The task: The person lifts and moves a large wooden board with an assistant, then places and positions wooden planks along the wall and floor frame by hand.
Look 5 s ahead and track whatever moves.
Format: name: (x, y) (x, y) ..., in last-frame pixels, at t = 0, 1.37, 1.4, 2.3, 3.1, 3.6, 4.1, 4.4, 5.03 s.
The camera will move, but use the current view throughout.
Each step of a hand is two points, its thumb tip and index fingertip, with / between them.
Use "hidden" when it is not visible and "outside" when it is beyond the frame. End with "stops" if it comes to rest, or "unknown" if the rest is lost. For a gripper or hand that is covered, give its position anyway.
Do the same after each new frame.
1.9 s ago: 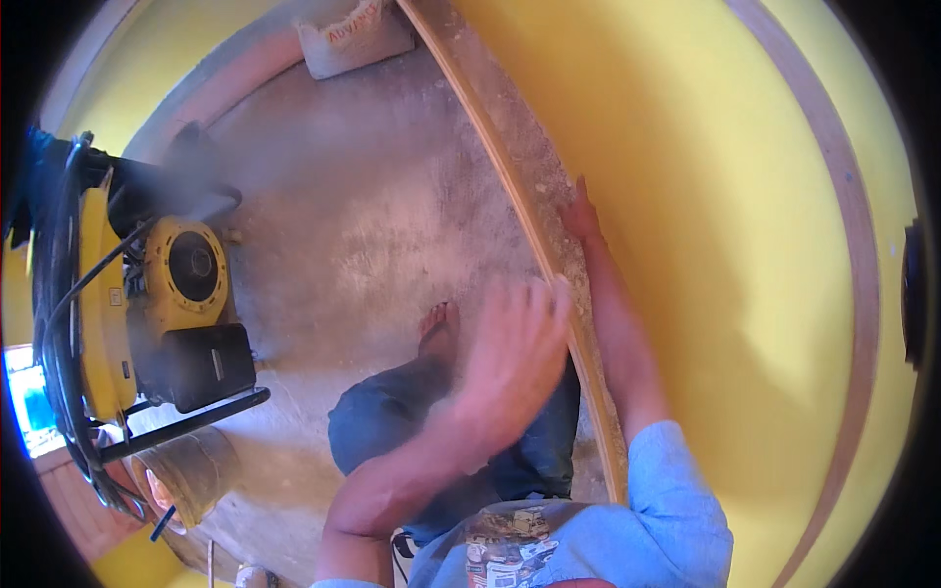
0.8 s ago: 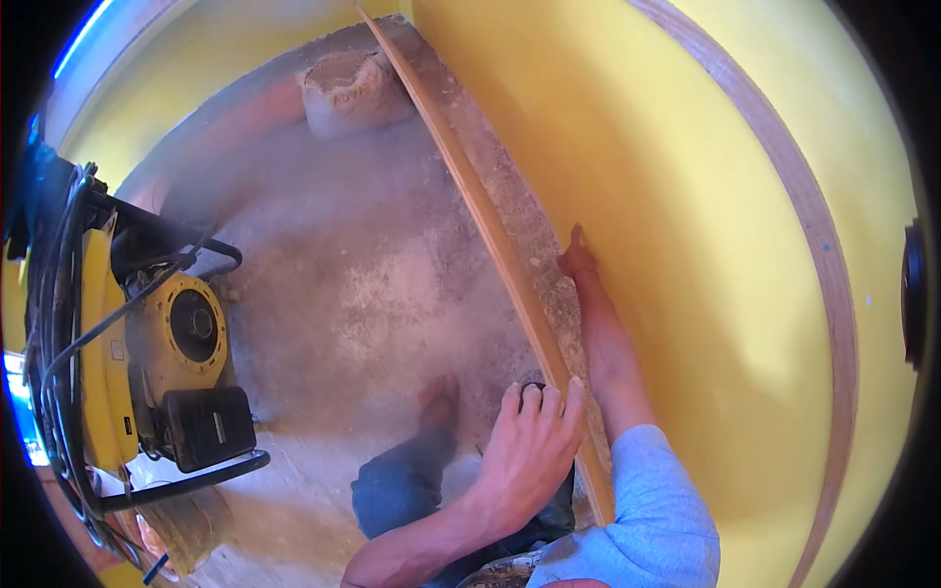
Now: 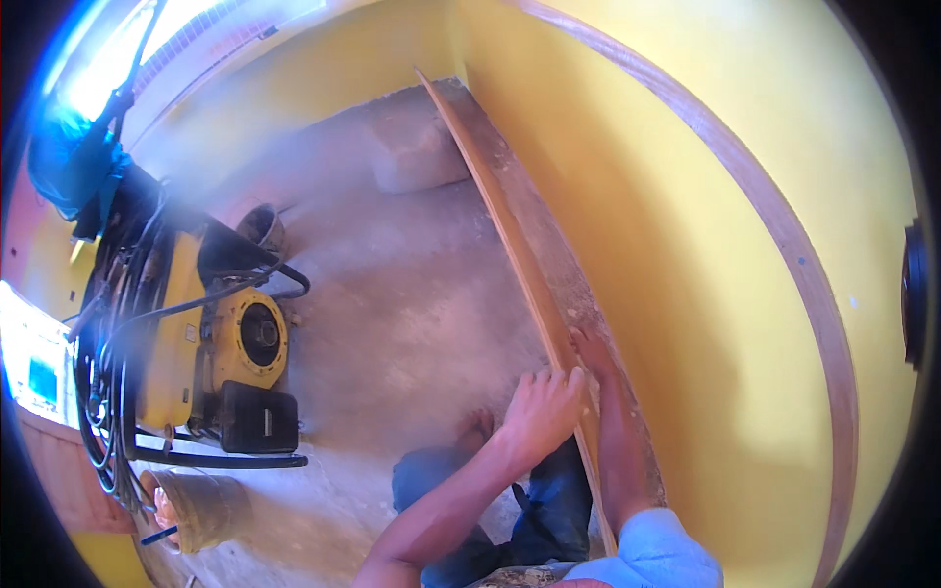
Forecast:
long thin wooden board: (565, 360) (584, 360) (582, 357) (582, 357) (600, 397) (595, 395) (593, 394) (625, 396) (612, 452)
left hand: (578, 405)/(578, 369) (592, 407)/(587, 380) (592, 408)/(588, 380) (565, 401)/(566, 383) (533, 401)/(529, 376) unknown
right hand: (578, 333)/(578, 326) (596, 411)/(604, 403) (596, 411)/(605, 403) (590, 408)/(602, 401) (602, 412)/(615, 402) (603, 412)/(612, 402) (601, 411)/(610, 406) (620, 410)/(626, 406) (627, 462)/(641, 457)

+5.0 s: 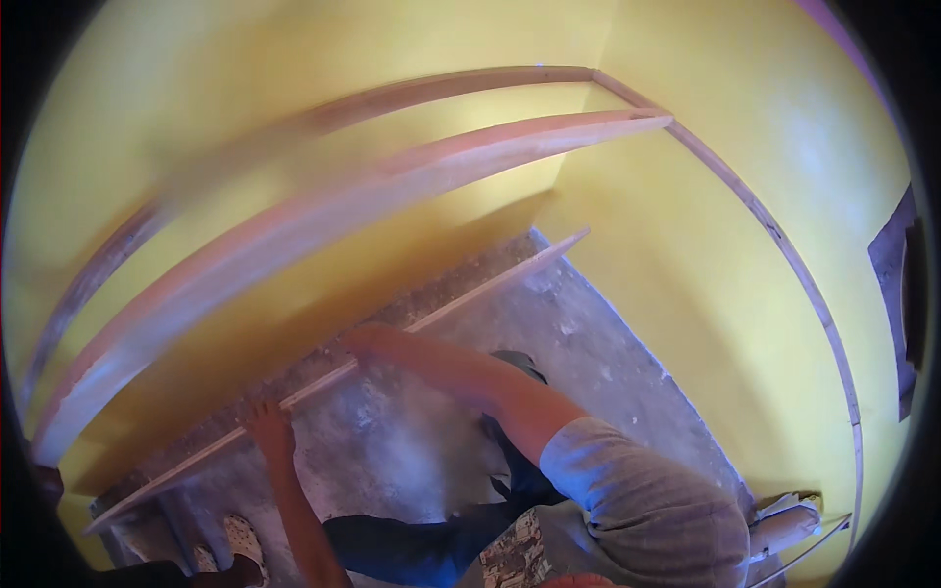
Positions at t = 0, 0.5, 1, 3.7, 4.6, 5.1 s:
thick pinkish wooden beam: (309, 223) (309, 223) (309, 223) (448, 213) (316, 272) (275, 319)
left hand: (283, 407)/(271, 399) (280, 413)/(267, 401) (278, 414)/(267, 402) (270, 426)/(256, 413) (290, 407)/(274, 391) (279, 403)/(268, 392)
right hand: (344, 358)/(339, 344) (383, 346)/(382, 329) (383, 349)/(382, 334) (634, 130)/(624, 126) (633, 169)/(614, 152) (490, 245)/(488, 236)

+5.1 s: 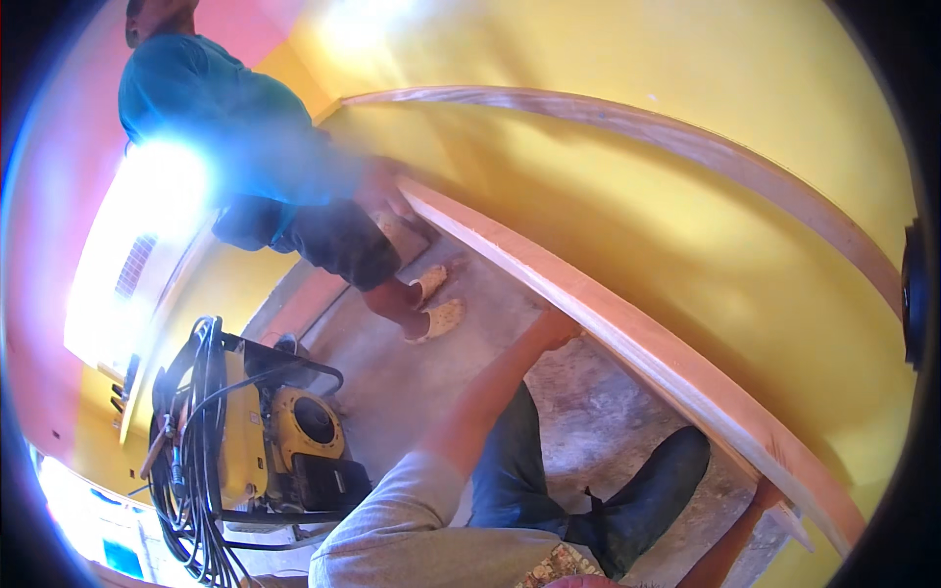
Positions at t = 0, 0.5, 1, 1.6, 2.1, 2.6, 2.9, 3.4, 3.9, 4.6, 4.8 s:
long thin wooden board: (632, 370) (612, 352) (612, 349) hidden hidden (615, 343) (617, 345) (620, 347) (620, 357) (621, 358) (628, 360)
left hand: (582, 326)/(588, 311) (580, 332)/(586, 313) (576, 326)/(582, 309) (579, 326)/(583, 311) (587, 326)/(590, 313) (561, 314)/(567, 306) (570, 326)/(575, 319) (520, 299)/(524, 282) (588, 326)/(590, 301) (585, 326)/(584, 308) (593, 330)/(591, 308)
right hand: (790, 464)/(799, 456) (789, 454)/(797, 450) (789, 450)/(795, 443) (788, 455)/(795, 447) (781, 469)/(787, 464) (784, 459)/(788, 455) (767, 444)/(782, 444) (778, 452)/(784, 446) (769, 451)/(781, 439) (783, 452)/(793, 450) (784, 458)/(794, 456)

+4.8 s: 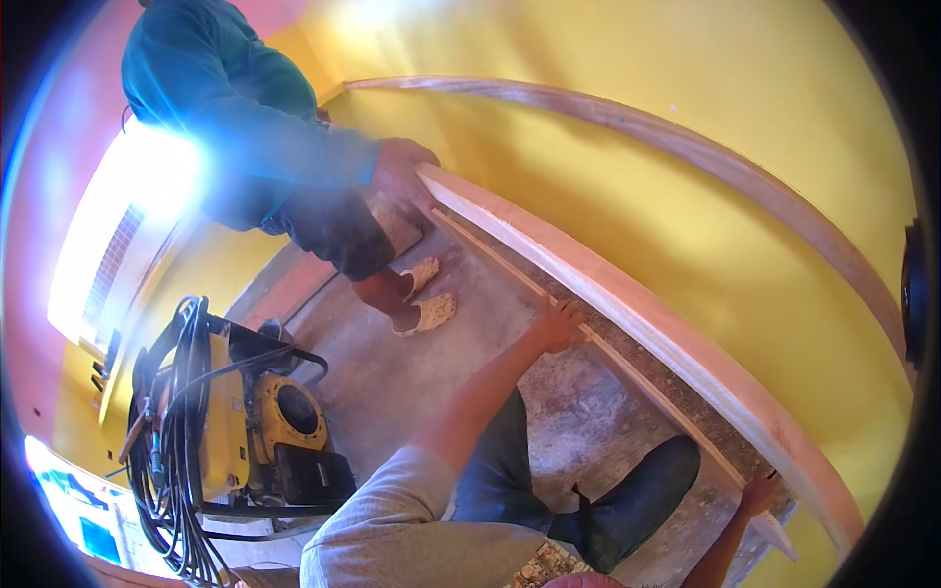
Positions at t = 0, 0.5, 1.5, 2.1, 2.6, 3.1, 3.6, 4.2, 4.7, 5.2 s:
right hand: (770, 467)/(779, 465) (768, 466)/(776, 466) (766, 463)/(776, 459) (768, 465)/(779, 460) (771, 464)/(782, 456) (769, 464)/(778, 456) (764, 471)/(774, 466) (768, 459)/(774, 460) (776, 455)/(778, 455) (780, 449)/(780, 451)

